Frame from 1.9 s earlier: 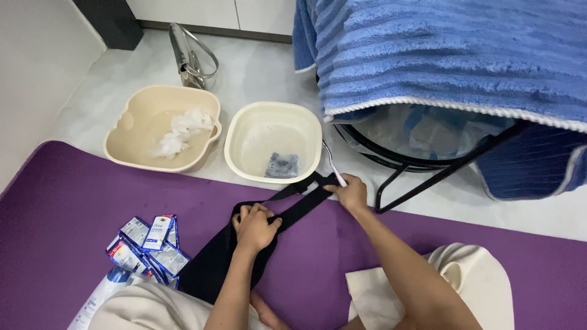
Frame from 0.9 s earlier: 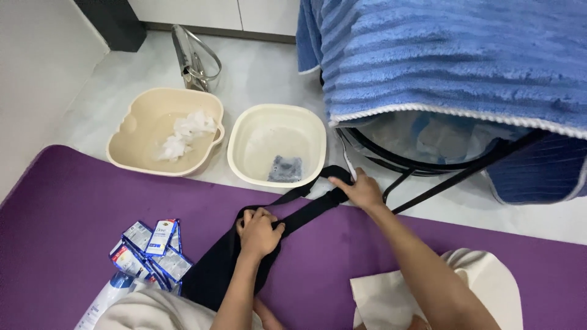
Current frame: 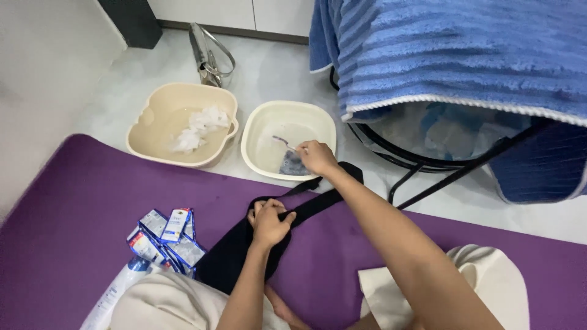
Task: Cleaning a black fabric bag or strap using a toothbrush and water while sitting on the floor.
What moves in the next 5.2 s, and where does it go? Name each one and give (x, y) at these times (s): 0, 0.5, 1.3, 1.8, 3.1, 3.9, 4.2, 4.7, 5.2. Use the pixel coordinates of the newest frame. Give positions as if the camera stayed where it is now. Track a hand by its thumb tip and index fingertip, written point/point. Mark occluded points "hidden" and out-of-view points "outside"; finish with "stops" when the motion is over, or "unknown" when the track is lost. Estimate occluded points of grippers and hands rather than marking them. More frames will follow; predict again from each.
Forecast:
white and purple toothbrush: (293, 149) (284, 150) (323, 172) (326, 224) (342, 212) (324, 222) (338, 214) (319, 230) (333, 222)
left hand: (292, 216)/(287, 217) (292, 217)/(288, 218) (291, 216)/(286, 218) (286, 215)/(279, 218) (287, 216)/(280, 213) (284, 219)/(279, 213) stops
right hand: (299, 150)/(299, 152) (278, 156)/(279, 153) (334, 191)/(330, 184) (338, 242)/(334, 226) (346, 240)/(344, 236) (333, 251)/(330, 249) (341, 235)/(340, 232) (341, 250)/(339, 249) (341, 247)/(338, 245)

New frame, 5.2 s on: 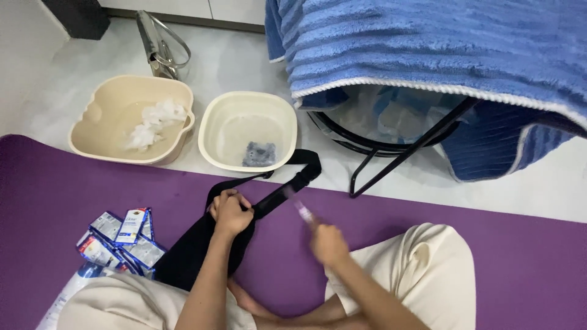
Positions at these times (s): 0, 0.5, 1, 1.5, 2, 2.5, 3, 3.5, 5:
black fabric waist bag with strap: (202, 239) (202, 239) (200, 236) (201, 236) (202, 238) (202, 239) (201, 240) (209, 239) (214, 238)
white and purple toothbrush: (304, 212) (289, 219) (308, 201) (282, 217) (316, 196) (280, 224) (309, 204) (324, 201) (298, 211)
left hand: (251, 211)/(249, 208) (250, 211)/(249, 209) (246, 212)/(245, 209) (247, 211)/(246, 208) (249, 211)/(246, 208) (250, 212)/(246, 212) (249, 213)/(247, 210) (271, 212)/(263, 202) (283, 210)/(279, 204)
right hand: (311, 236)/(309, 234) (313, 239)/(311, 237) (313, 223)/(316, 231) (304, 231)/(304, 234) (320, 219)/(320, 221) (306, 239)/(300, 234) (319, 226)/(319, 226) (331, 215)/(332, 214) (316, 233)/(311, 215)

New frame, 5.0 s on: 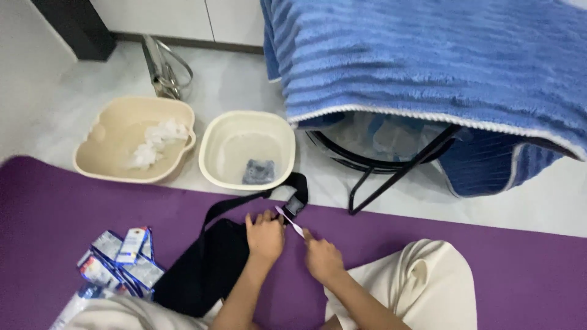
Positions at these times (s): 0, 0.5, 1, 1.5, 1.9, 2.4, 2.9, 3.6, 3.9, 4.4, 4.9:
black fabric waist bag with strap: (213, 256) (211, 257) (210, 254) (210, 256) (211, 257) (221, 259) (214, 270) (203, 259) (204, 257) (200, 260) (195, 267)
white and purple toothbrush: (296, 227) (309, 229) (303, 226) (311, 236) (322, 227) (321, 223) (310, 225) (316, 225) (312, 230) (311, 229) (316, 240)
left hand: (281, 227)/(277, 220) (279, 227)/(277, 221) (279, 228)/(277, 220) (278, 229)/(277, 220) (271, 235)/(270, 230) (237, 204)/(243, 196) (236, 245)/(245, 224) (267, 250)/(259, 248) (282, 233)/(271, 223) (264, 238)/(258, 224) (243, 258)/(242, 243)
right hand: (314, 250)/(309, 231) (322, 245)/(320, 230) (318, 249)/(316, 231) (319, 253)/(316, 240) (329, 244)/(329, 233) (328, 240)/(328, 228) (320, 241)/(319, 229) (325, 242)/(323, 231) (322, 246)/(323, 248) (323, 245)/(319, 236) (332, 250)/(325, 244)

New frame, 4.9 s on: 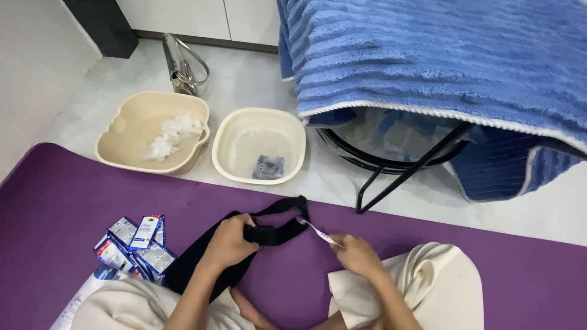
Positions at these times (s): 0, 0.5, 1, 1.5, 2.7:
black fabric waist bag with strap: (205, 255) (223, 270) (238, 255) (267, 237) (267, 237)
white and purple toothbrush: (323, 236) (308, 210) (348, 211) (357, 218) (296, 168)
left hand: (252, 249)/(251, 234) (259, 269)/(269, 244) (247, 233)/(247, 223) (255, 234)/(254, 233) (248, 209)/(248, 211)
right hand: (338, 246)/(332, 240) (293, 228)/(308, 220) (340, 212)/(339, 218) (345, 215)/(346, 225) (307, 187)/(307, 177)

